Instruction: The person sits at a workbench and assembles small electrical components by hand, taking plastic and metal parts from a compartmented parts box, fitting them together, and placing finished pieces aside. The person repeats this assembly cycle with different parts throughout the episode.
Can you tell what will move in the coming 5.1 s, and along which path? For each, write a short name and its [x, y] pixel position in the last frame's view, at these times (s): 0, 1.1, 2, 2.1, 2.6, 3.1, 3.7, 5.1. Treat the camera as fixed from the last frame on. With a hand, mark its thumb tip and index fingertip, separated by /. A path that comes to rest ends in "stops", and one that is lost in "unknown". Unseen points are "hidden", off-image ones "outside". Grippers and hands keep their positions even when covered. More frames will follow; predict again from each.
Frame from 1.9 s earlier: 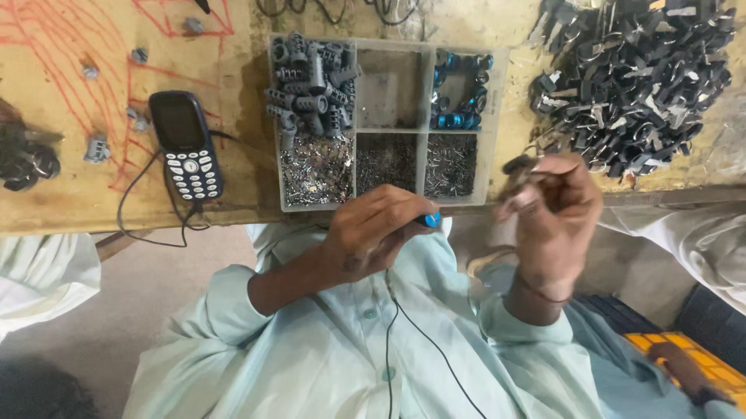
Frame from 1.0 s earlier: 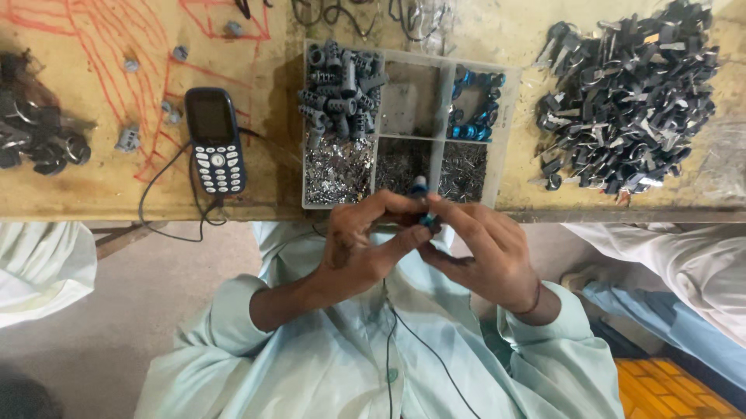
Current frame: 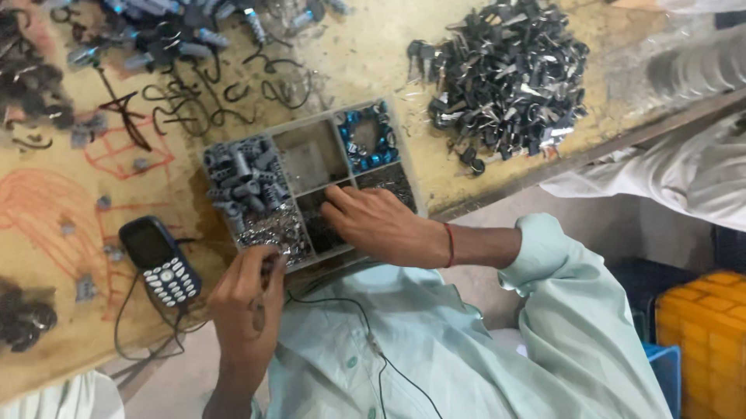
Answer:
tiny metal shutter with spring: hidden [350, 227] [343, 229] [343, 228] [327, 238] [326, 237] [333, 260] [323, 251]
left hand: [278, 264]/[271, 245] [337, 237]/[342, 225] [333, 237]/[334, 224] [332, 236]/[333, 223] [318, 243]/[320, 233] [321, 254]/[315, 240] [326, 253]/[329, 246] [316, 258]/[311, 248]
right hand: [352, 230]/[340, 214] [359, 226]/[354, 228] [356, 221]/[354, 217] [358, 216]/[354, 213] [335, 239]/[334, 241] [350, 253]/[343, 239] [382, 211]/[384, 194] [340, 267]/[338, 242]

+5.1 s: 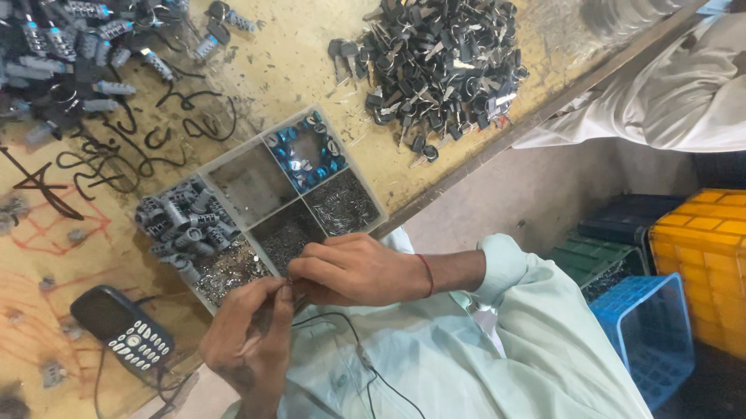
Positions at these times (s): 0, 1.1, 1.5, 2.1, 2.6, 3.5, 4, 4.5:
grey slotted lock cylinder: hidden hidden [213, 184] [310, 253] [300, 261] [303, 251] [302, 258] [310, 285]
blue metal lock cap: hidden hidden hidden hidden hidden [318, 214] [316, 246] [317, 250]
tiny metal shutter with spring: [289, 282] [301, 269] [300, 276] [302, 264] [297, 264] hidden hidden hidden
left hand: [283, 290]/[275, 282] [296, 273]/[296, 268] [295, 282]/[295, 275] [301, 268]/[298, 271] [295, 270]/[291, 274] [304, 273]/[299, 258] [310, 281]/[300, 277] [329, 290]/[312, 272]
right hand: [311, 293]/[301, 270] [266, 190]/[258, 183] [226, 187]/[213, 169] [322, 239]/[298, 242] [329, 241]/[297, 251] [325, 212]/[306, 203] [328, 245]/[326, 238] [318, 284]/[313, 260]

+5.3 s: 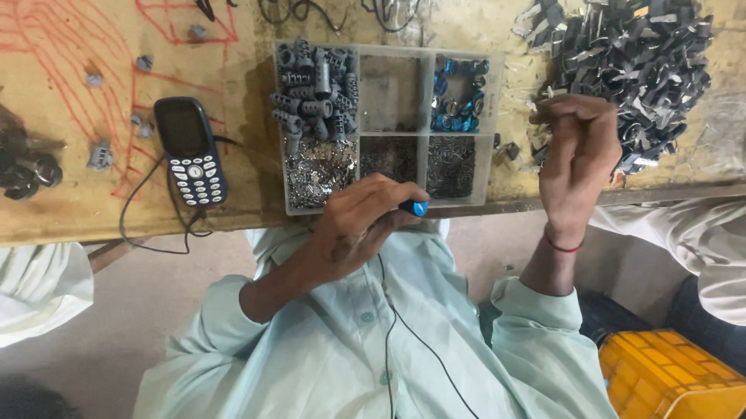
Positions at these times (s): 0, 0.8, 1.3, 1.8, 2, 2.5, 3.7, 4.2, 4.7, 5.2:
grey slotted lock cylinder: [406, 206] [407, 205] [404, 215] [426, 207] [434, 204] [452, 197] [510, 96] stops
blue metal lock cap: [420, 208] [419, 207] [413, 217] [422, 227] [428, 228] [470, 198] [508, 108] stops
black-headed keys on a ring: [543, 114] [457, 206] [448, 216] [465, 209] [472, 206] [487, 199] [505, 122] stops
left hand: [408, 216]/[417, 193] [406, 215]/[416, 191] [399, 222]/[415, 195] [414, 240]/[419, 223] [412, 236]/[421, 221] [425, 236]/[436, 186] [388, 196]/[397, 183] [392, 193]/[399, 176] [385, 202]/[392, 190] [396, 212]/[395, 199]
right hand: [568, 114]/[560, 109] [463, 209]/[445, 181] [454, 224]/[436, 174] [448, 241]/[425, 181] [450, 237]/[435, 180] [496, 191]/[501, 143] [420, 190]/[417, 188] [413, 189]/[421, 183] [414, 202]/[412, 183] [415, 208]/[421, 187]

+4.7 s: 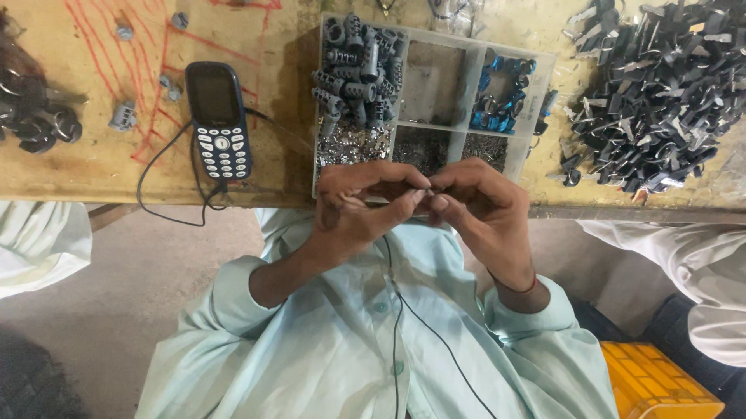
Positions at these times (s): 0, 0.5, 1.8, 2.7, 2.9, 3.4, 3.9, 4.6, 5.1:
tiny metal shutter with spring: [428, 191] [436, 203] [441, 210] [442, 196] [445, 202] [473, 207] [499, 195] [424, 213] [330, 195]
left hand: [413, 196]/[421, 185] [425, 208]/[427, 195] [436, 216]/[436, 207] [434, 195]/[440, 188] [433, 205]/[439, 197] [467, 209]/[472, 200] [498, 195]/[500, 194] [416, 216]/[419, 209] [323, 196]/[329, 192]
right hand: [441, 199]/[441, 180] [443, 206]/[451, 185] [467, 179]/[473, 171] [443, 205]/[456, 196] [450, 213]/[457, 204] [474, 210]/[494, 193] [521, 181]/[543, 159] [429, 147]/[436, 132] [386, 190]/[380, 167]

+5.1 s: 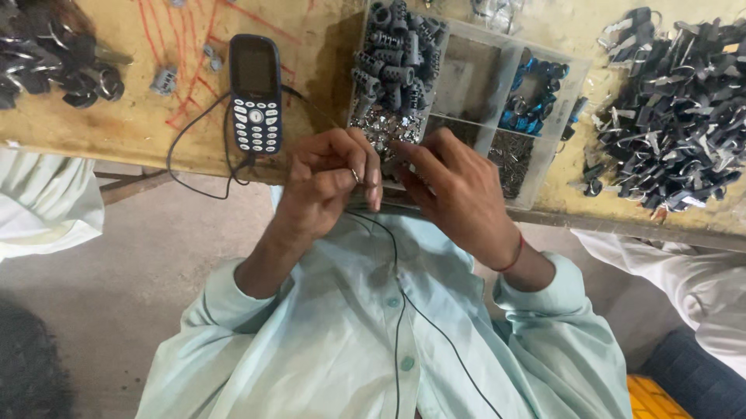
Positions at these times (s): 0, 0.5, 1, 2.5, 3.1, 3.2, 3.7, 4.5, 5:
black-headed keys on a ring: [568, 133] [568, 133] [568, 133] [568, 133] [568, 133] [568, 133] [576, 189] hidden hidden
grey slotted lock cylinder: hidden [438, 185] [440, 195] [467, 199] [455, 226] [465, 226] [470, 213] [384, 209] hidden
blue metal lock cap: hidden hidden hidden [481, 201] [466, 230] [478, 230] [482, 217] hidden hidden
tiny metal shutter with spring: [356, 176] [422, 198] [434, 196] hidden hidden hidden hidden hidden hidden
left hand: [349, 176]/[355, 174] [415, 198]/[417, 195] [432, 208]/[424, 205] [456, 218]/[462, 210] [465, 240]/[483, 218] [466, 237]/[486, 215] [469, 224]/[489, 198] [428, 214]/[425, 212] [384, 167]/[382, 156]
right hand: [409, 180]/[406, 156] [447, 188]/[437, 168] [456, 200]/[448, 185] [488, 206]/[477, 190] [468, 232]/[471, 190] [506, 220]/[498, 182] [569, 189]/[598, 178] [531, 167]/[564, 137] [448, 172]/[460, 164]

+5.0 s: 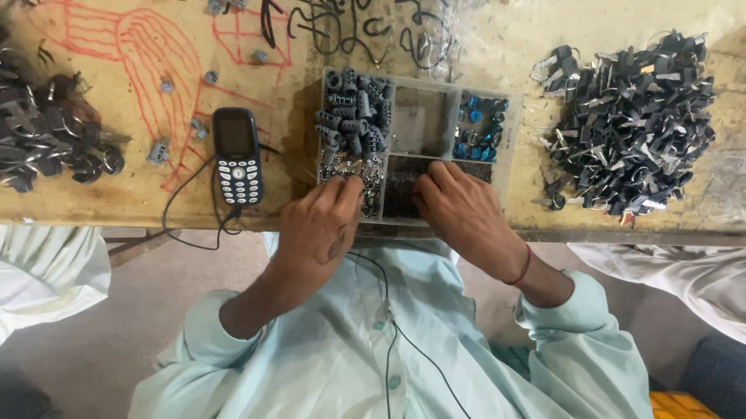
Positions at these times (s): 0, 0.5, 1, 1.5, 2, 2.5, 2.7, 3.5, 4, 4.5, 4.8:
tiny metal shutter with spring: hidden hidden hidden [399, 216] [429, 218] [407, 226] [413, 229] [424, 244] [428, 239] [423, 228] [413, 241]
left hand: [358, 205]/[355, 195] [358, 209]/[356, 193] [353, 208]/[353, 197] [394, 220]/[394, 203] [421, 222]/[419, 209] [403, 227]/[405, 219] [404, 233]/[406, 225] [410, 242]/[414, 235] [415, 240]/[419, 230] [416, 234]/[422, 230] [404, 245]/[411, 235]
right hand: [420, 203]/[429, 194] [426, 201]/[423, 189] [431, 195]/[434, 193] [429, 210]/[425, 211] [435, 216]/[436, 206] [463, 204]/[466, 197] [466, 210]/[467, 203] [431, 253]/[433, 243] [435, 247]/[435, 240] [425, 239]/[430, 232] [428, 248]/[427, 219]

